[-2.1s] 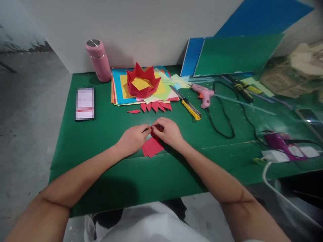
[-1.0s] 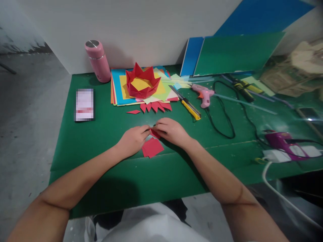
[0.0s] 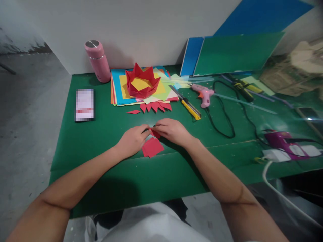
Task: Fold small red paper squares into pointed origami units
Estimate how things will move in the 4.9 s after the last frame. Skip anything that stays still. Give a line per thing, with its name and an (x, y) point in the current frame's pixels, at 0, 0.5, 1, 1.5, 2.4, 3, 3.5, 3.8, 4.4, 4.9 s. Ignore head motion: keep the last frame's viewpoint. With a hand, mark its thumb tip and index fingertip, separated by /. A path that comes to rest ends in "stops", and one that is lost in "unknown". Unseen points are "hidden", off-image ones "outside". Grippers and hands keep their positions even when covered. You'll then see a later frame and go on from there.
right hand: (154, 130)/(152, 131) (154, 130)/(152, 130) (155, 130)/(152, 130) (155, 130)/(152, 129) (162, 129)/(156, 128) (155, 136)/(151, 132) (155, 132)/(151, 133) (154, 131)/(152, 132) stops

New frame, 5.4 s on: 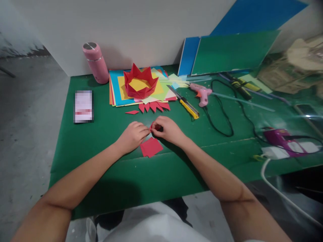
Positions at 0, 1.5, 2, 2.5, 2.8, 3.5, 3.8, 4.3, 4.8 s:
left hand: (149, 134)/(151, 134) (147, 133)/(151, 135) (143, 133)/(151, 136) (142, 132)/(150, 133) (142, 133)/(151, 135) (146, 137)/(154, 136) (145, 137)/(155, 132) (148, 137)/(156, 133) (148, 137)/(154, 134)
right hand: (152, 130)/(154, 131) (151, 130)/(153, 130) (159, 127)/(155, 128) (159, 126)/(150, 131) (159, 127)/(150, 131) (156, 124)/(152, 120) (155, 125)/(153, 123) stops

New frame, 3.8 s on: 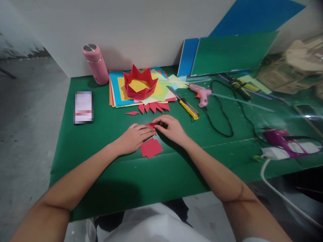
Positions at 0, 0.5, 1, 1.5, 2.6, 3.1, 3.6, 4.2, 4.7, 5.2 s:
left hand: (145, 138)/(155, 133) (148, 137)/(156, 134) (148, 138)/(154, 134) (148, 139)/(155, 134) (148, 138)/(154, 134) (148, 138)/(154, 134) (148, 138)/(154, 134) (148, 138)/(155, 133) (141, 130)/(149, 129) (142, 133)/(151, 132)

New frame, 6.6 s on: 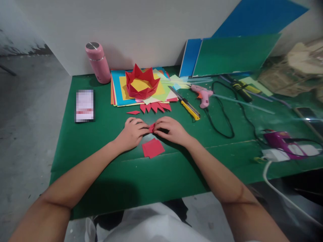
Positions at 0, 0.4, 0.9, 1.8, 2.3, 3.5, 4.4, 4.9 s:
left hand: (144, 131)/(151, 133) (144, 132)/(151, 133) (144, 133)/(151, 133) (144, 134)/(150, 134) (147, 134)/(152, 133) (151, 126)/(144, 128) (148, 127)/(142, 130) (150, 129)/(145, 133)
right hand: (154, 131)/(154, 132) (153, 130)/(154, 131) (153, 129)/(154, 131) (152, 129)/(147, 121) (153, 130)/(152, 131) (149, 126)/(151, 128) (153, 123)/(151, 128) (152, 125)/(151, 131)

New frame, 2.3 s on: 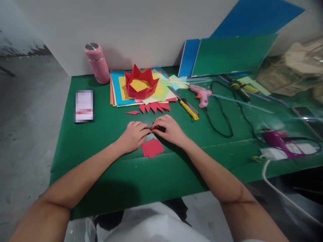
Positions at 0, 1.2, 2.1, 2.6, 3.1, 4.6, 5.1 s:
small red folded paper piece: (153, 128) (149, 130) stops
left hand: (146, 134)/(152, 133) (150, 126)/(143, 128) (148, 127)/(142, 130) (149, 129)/(144, 133) (149, 126)/(145, 130) (148, 128)/(146, 131) (148, 127)/(142, 130)
right hand: (152, 130)/(152, 131) (148, 127)/(150, 128) (152, 123)/(151, 128) (151, 125)/(150, 131) (149, 127)/(152, 130) (145, 130)/(150, 132) (144, 131)/(149, 133)

